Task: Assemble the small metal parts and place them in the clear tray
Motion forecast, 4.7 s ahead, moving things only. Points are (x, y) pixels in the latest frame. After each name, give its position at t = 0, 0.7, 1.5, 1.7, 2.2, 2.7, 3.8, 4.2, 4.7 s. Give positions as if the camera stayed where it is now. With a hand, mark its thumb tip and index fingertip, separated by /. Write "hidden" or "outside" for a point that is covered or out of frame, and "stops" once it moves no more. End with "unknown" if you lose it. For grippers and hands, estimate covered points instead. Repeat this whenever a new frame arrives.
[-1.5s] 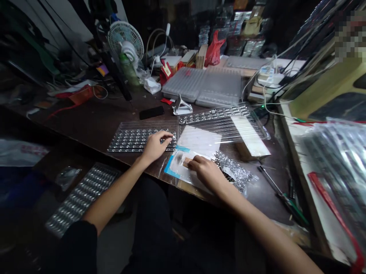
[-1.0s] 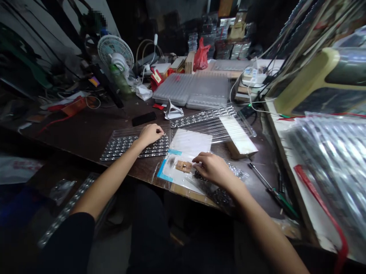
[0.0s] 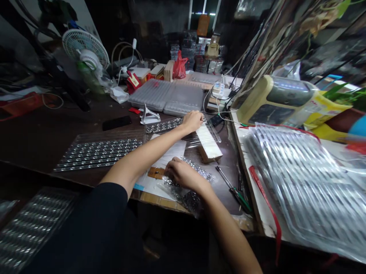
small shiny metal part: hidden (165, 129) (144, 164) (146, 165) (150, 168) (155, 171) (148, 167) (156, 170) (153, 169)
left hand: (201, 121)/(201, 121) (162, 132)/(164, 130) (149, 167)/(148, 163) (148, 168)/(151, 162) (150, 169)/(152, 167) (152, 172)/(155, 171) (149, 167)/(146, 165) (156, 170)/(154, 170) (150, 167)/(150, 167)
right hand: (171, 169)/(166, 171) (171, 167)/(168, 169) (170, 167)/(168, 169) (169, 166)/(166, 168) (167, 168)/(163, 169) (165, 170)/(160, 171) (169, 175)/(167, 173) (169, 175)/(167, 176) (160, 169)/(158, 170)

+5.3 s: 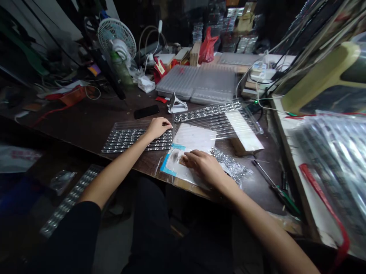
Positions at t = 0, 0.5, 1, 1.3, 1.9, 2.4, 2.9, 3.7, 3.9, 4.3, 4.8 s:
small shiny metal part: hidden hidden hidden hidden hidden (177, 118) (180, 122) (187, 160) (186, 158) (182, 157) (188, 160)
left hand: (170, 125)/(171, 126) (173, 122)/(174, 121) (181, 121)/(181, 118) (177, 121)/(178, 120) (172, 123)/(174, 120) (177, 121)/(177, 121) (180, 126)/(182, 122) (186, 160)/(187, 156) (185, 159)/(187, 156) (184, 158)/(185, 153) (186, 161)/(189, 160)
right hand: (190, 161)/(185, 157) (202, 167)/(201, 168) (202, 168)/(198, 170) (202, 167)/(200, 167) (202, 158)/(194, 158) (203, 158)/(195, 159) (203, 158)/(196, 159) (200, 159)/(193, 160) (200, 159)/(194, 160) (199, 159)/(193, 160) (197, 160)/(191, 161)

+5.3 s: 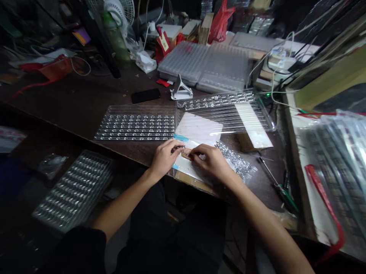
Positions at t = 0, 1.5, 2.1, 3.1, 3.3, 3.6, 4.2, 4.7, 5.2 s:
small shiny metal part: (184, 148) (197, 152) (198, 151) (170, 112) (169, 111) hidden hidden hidden hidden
small shiny metal part: hidden hidden hidden hidden hidden (188, 106) (190, 152) (191, 154) (185, 153)
left hand: (185, 149)/(186, 148) (196, 152)/(197, 152) (194, 150)/(195, 150) (168, 112)/(170, 112) (169, 110)/(172, 111) (188, 108)/(188, 107) (187, 151)/(188, 150) (189, 154)/(189, 155) (183, 154)/(183, 152)
right hand: (195, 155)/(190, 155) (203, 163)/(201, 166) (207, 148)/(205, 150) (206, 154)/(203, 155) (206, 161)/(204, 160) (208, 160)/(205, 162) (204, 149)/(200, 150) (200, 153)/(195, 152) (189, 156)/(187, 155)

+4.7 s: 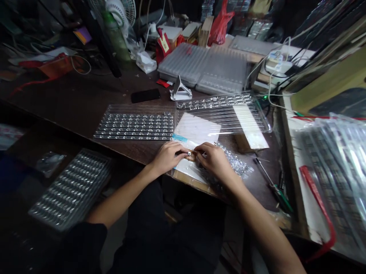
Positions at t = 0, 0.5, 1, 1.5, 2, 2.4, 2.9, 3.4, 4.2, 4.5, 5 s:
small shiny metal part: (189, 154) (184, 152) (195, 153) (195, 153) (173, 129) (174, 111) (169, 113) hidden hidden hidden hidden
small shiny metal part: hidden hidden hidden hidden hidden hidden hidden (193, 104) (189, 153) (189, 153) (184, 150)
left hand: (187, 154)/(187, 154) (182, 154)/(182, 151) (195, 153)/(193, 153) (194, 154)/(192, 154) (171, 128)/(173, 126) (171, 111)/(174, 110) (168, 111)/(168, 113) (194, 106)/(193, 106) (188, 152)/(189, 151) (188, 153)/(190, 153) (182, 152)/(182, 150)
right hand: (198, 153)/(193, 152) (187, 156)/(185, 155) (203, 160)/(203, 161) (208, 150)/(203, 150) (192, 155)/(186, 156) (191, 155)/(186, 154) (204, 160)/(201, 157) (204, 159)/(200, 160) (203, 150)/(196, 150) (198, 151)/(191, 150) (189, 157)/(183, 156)

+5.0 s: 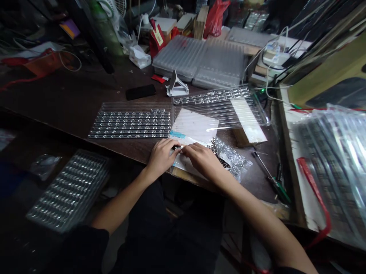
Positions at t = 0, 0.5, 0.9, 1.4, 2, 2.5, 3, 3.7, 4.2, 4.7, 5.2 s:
small shiny metal part: (182, 148) (193, 150) (194, 149) (169, 123) (164, 108) hidden hidden hidden hidden hidden hidden
small shiny metal part: hidden hidden hidden hidden hidden (193, 100) (185, 124) (187, 151) (180, 147) (193, 148) (194, 150)
left hand: (180, 149)/(180, 147) (193, 149)/(193, 149) (193, 150)/(192, 151) (167, 123)/(169, 121) (161, 109)/(163, 109) (192, 102)/(194, 101) (183, 124)/(186, 122) (185, 150)/(186, 151) (178, 148)/(178, 147) (192, 149)/(191, 148) (192, 150)/(191, 151)
right hand: (187, 154)/(182, 153) (201, 158)/(199, 160) (206, 147)/(199, 148) (189, 151)/(185, 153) (194, 150)/(189, 148) (204, 157)/(202, 159) (204, 151)/(197, 153) (198, 151)/(190, 150) (188, 151)/(184, 152) (199, 155)/(201, 155) (201, 156)/(203, 158)

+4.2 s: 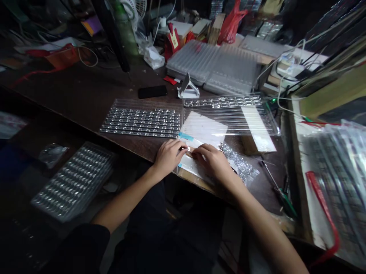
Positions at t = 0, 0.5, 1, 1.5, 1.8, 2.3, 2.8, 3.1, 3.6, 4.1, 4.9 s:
small shiny metal part: (188, 148) (202, 151) (202, 153) (193, 150) (178, 127) (179, 109) (178, 110) (180, 109) (177, 106) hidden hidden
small shiny metal part: hidden hidden hidden hidden hidden hidden hidden hidden hidden (218, 102) (195, 152)
left hand: (186, 149)/(187, 149) (200, 152)/(200, 151) (200, 153)/(199, 154) (193, 149)/(194, 145) (176, 127)/(178, 126) (177, 108)/(178, 109) (177, 108)/(178, 108) (178, 108)/(179, 109) (177, 107)/(178, 107) (219, 104)/(217, 104) (194, 151)/(194, 151)
right hand: (196, 154)/(192, 154) (207, 159)/(208, 159) (209, 160)/(210, 161) (199, 155)/(198, 157) (197, 153)/(192, 156) (198, 153)/(193, 147) (205, 152)/(201, 148) (206, 153)/(201, 150) (211, 163)/(209, 158) (213, 159)/(212, 160) (211, 149)/(203, 147)

